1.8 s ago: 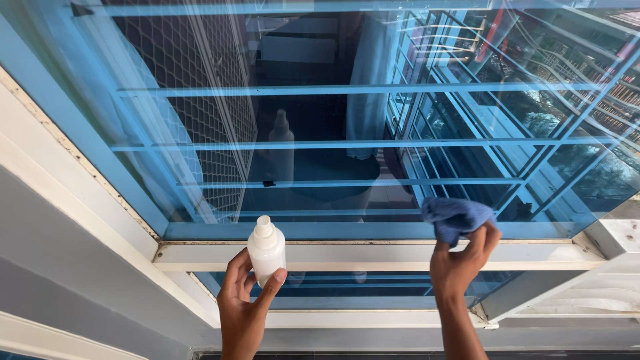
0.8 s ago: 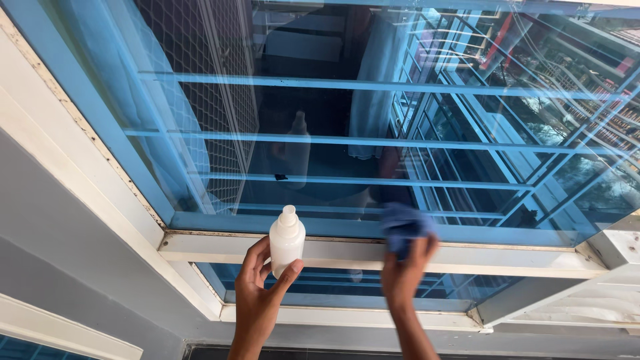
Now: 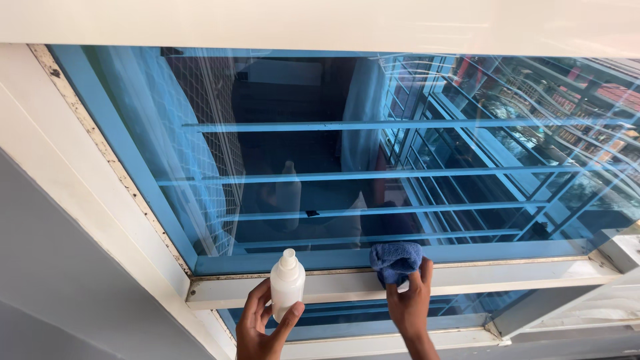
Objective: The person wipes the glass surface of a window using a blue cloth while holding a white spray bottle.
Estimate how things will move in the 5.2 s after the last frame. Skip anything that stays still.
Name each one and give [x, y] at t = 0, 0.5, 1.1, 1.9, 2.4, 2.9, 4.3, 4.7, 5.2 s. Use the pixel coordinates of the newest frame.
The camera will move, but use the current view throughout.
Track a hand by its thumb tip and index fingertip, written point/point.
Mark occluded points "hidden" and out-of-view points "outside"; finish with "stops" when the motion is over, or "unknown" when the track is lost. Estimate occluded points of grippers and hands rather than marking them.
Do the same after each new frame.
blue cloth: [395, 261] [481, 259] [379, 265] [366, 260] [360, 269] [338, 268] [189, 242] [213, 266] [183, 212]
white spray bottle: [287, 285] [270, 290] [309, 282] [392, 274] [421, 276] [443, 283] [407, 292] [393, 293] [392, 290]
left hand: [300, 306]/[273, 279] [284, 309]/[257, 287] [326, 302]/[294, 278] [403, 300]/[378, 270] [381, 292]/[355, 266] [344, 274]/[317, 253] [241, 246]/[191, 239] [257, 264]/[190, 266] [243, 223]/[197, 201]
right hand: [393, 272]/[404, 253] [456, 261]/[477, 260] [369, 287]/[376, 264] [399, 289]/[400, 261] [417, 286]/[426, 263] [443, 293]/[451, 273] [403, 299]/[419, 279] [389, 300]/[405, 282] [389, 299]/[403, 278]

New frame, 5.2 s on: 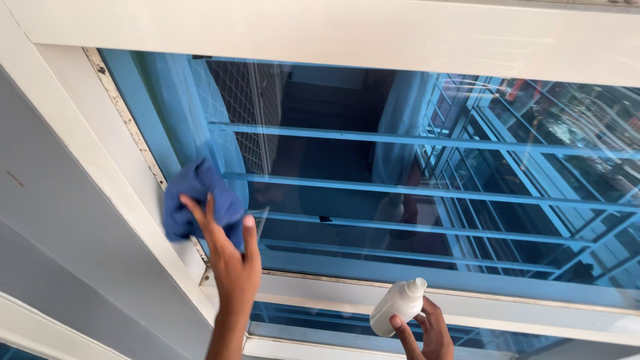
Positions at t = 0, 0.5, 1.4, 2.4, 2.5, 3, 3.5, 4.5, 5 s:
blue cloth: [200, 203] [209, 239] [177, 189] [135, 122] [139, 117] [238, 220] [211, 216] [208, 244] [235, 268]
white spray bottle: [398, 307] [391, 303] [373, 315] [375, 320] [376, 318] [377, 322] [380, 329] stops
left hand: [252, 220]/[214, 195] [242, 228]/[203, 220] [238, 200]/[169, 179] [218, 109]/[133, 92] [223, 100]/[138, 79] [285, 250]/[268, 222] [265, 240]/[237, 214] [258, 259]/[231, 234] [293, 270]/[236, 255]
right hand: [393, 315]/[412, 296] [383, 311]/[407, 295] [364, 323]/[392, 307] [367, 328]/[395, 309] [369, 328]/[396, 310] [371, 330]/[398, 311] [373, 337]/[403, 320] stops

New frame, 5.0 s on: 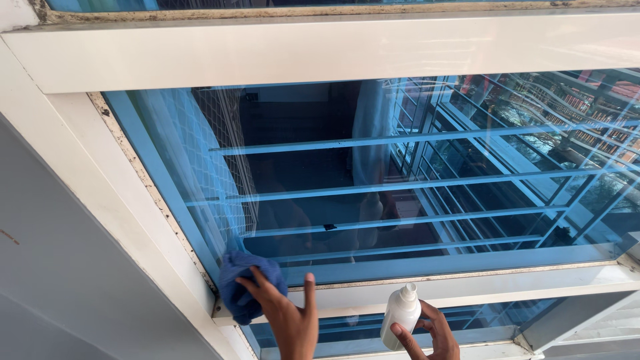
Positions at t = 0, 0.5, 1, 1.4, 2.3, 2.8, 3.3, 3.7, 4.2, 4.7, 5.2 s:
blue cloth: [250, 284] [247, 242] [294, 230] [178, 142] [207, 225] [263, 276] [237, 284] [305, 288] [230, 275] [203, 221] [268, 246]
white spray bottle: [401, 317] [397, 312] [398, 313] [401, 315] [400, 313] [404, 313] [417, 316] [395, 311] [410, 321] [405, 322] [391, 317]
left hand: [308, 275]/[248, 271] [307, 257]/[277, 231] [335, 252]/[327, 225] [254, 160]/[221, 128] [257, 240]/[235, 220] [300, 287]/[288, 269] [277, 297]/[271, 282] [322, 304]/[316, 289] [258, 286]/[231, 274] [237, 229]/[201, 210] [286, 261]/[270, 237]
right hand: [396, 323]/[417, 303] [391, 321]/[412, 298] [392, 323]/[414, 300] [394, 325]/[416, 303] [393, 324]/[414, 302] [396, 322]/[420, 302] [410, 324]/[433, 305] [389, 319]/[409, 300] [403, 327]/[424, 308] [400, 330]/[420, 310] [386, 325]/[404, 305]

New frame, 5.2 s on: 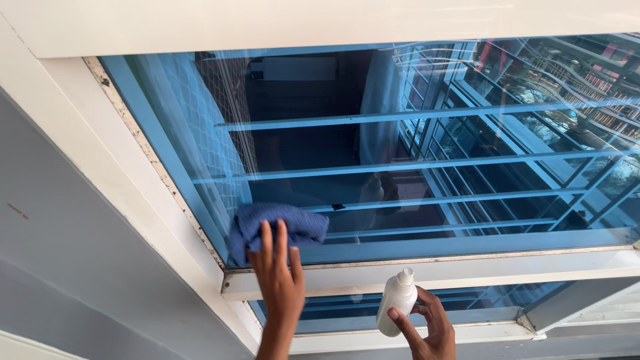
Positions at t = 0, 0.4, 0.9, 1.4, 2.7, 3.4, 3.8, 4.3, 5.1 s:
blue cloth: [275, 229] [248, 216] [221, 210] [258, 246] [256, 132] [243, 212] [274, 258] [302, 164] [312, 155]
white spray bottle: [397, 302] [399, 299] [414, 301] [416, 301] [409, 297] [413, 303] [422, 306] [406, 299] [417, 299]
left hand: [293, 244]/[277, 220] [279, 232]/[261, 211] [256, 231]/[234, 209] [270, 260]/[263, 246] [287, 165]/[265, 131] [275, 232]/[250, 212] [294, 275]/[278, 253] [322, 200]/[313, 169] [335, 193]/[324, 163]
right hand: [392, 309]/[410, 290] [393, 306]/[413, 287] [407, 308]/[428, 290] [409, 306]/[431, 288] [402, 305]/[421, 286] [407, 311]/[427, 292] [414, 312]/[435, 295] [399, 306]/[418, 289] [410, 306]/[430, 287]

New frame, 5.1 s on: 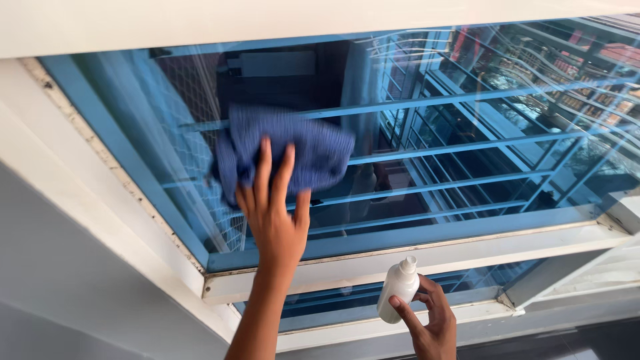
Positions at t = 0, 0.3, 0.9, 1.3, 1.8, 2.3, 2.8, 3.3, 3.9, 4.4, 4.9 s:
blue cloth: [282, 152] [301, 248] [300, 167] [309, 242] [252, 95] [293, 236] [293, 185] [276, 148] [309, 236] [286, 148] [297, 227]
white spray bottle: [399, 290] [410, 289] [414, 291] [419, 290] [415, 291] [419, 292] [408, 291] [407, 290] [410, 288] [406, 296] [419, 297]
left hand: [308, 190]/[294, 160] [319, 265]/[309, 241] [322, 201]/[312, 176] [329, 252]/[318, 238] [301, 129]/[276, 114] [310, 243]/[298, 235] [318, 206]/[300, 197] [302, 167]/[282, 167] [323, 252]/[315, 239] [315, 174]/[300, 163] [314, 241]/[305, 232]
right hand: [392, 297]/[411, 276] [402, 298]/[421, 279] [408, 299]/[425, 280] [411, 297]/[428, 281] [408, 299]/[426, 281] [411, 298]/[429, 279] [401, 297]/[419, 279] [399, 299]/[417, 280] [403, 297]/[420, 279] [401, 305]/[418, 286] [413, 303]/[429, 286]

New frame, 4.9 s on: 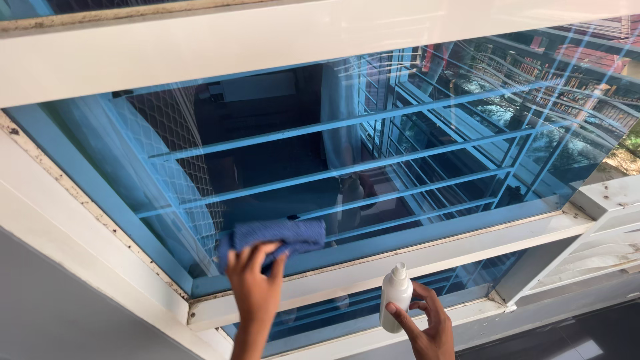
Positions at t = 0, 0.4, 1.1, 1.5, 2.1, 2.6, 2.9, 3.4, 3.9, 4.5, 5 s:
blue cloth: [270, 241] [222, 223] [229, 260] [212, 253] [252, 260] [253, 255] [192, 235] [240, 267] [255, 267] [238, 254] [241, 245]
white spray bottle: [396, 298] [388, 299] [376, 293] [356, 293] [353, 291] [362, 293] [363, 293] [360, 295] [359, 293] [363, 291] [354, 294]
left hand: [287, 253]/[278, 245] [253, 233]/[237, 227] [250, 268]/[236, 262] [236, 258]/[225, 254] [263, 270]/[253, 262] [267, 264]/[254, 258] [215, 247]/[179, 240] [254, 272]/[238, 261] [272, 275]/[260, 262] [256, 262]/[238, 251] [258, 256]/[239, 243]
right hand: [390, 304]/[406, 286] [381, 305]/[397, 285] [367, 303]/[386, 279] [349, 305]/[365, 279] [346, 302]/[364, 278] [354, 302]/[371, 281] [355, 303]/[373, 281] [353, 306]/[370, 282] [352, 304]/[369, 282] [354, 304]/[370, 278] [347, 307]/[362, 281]

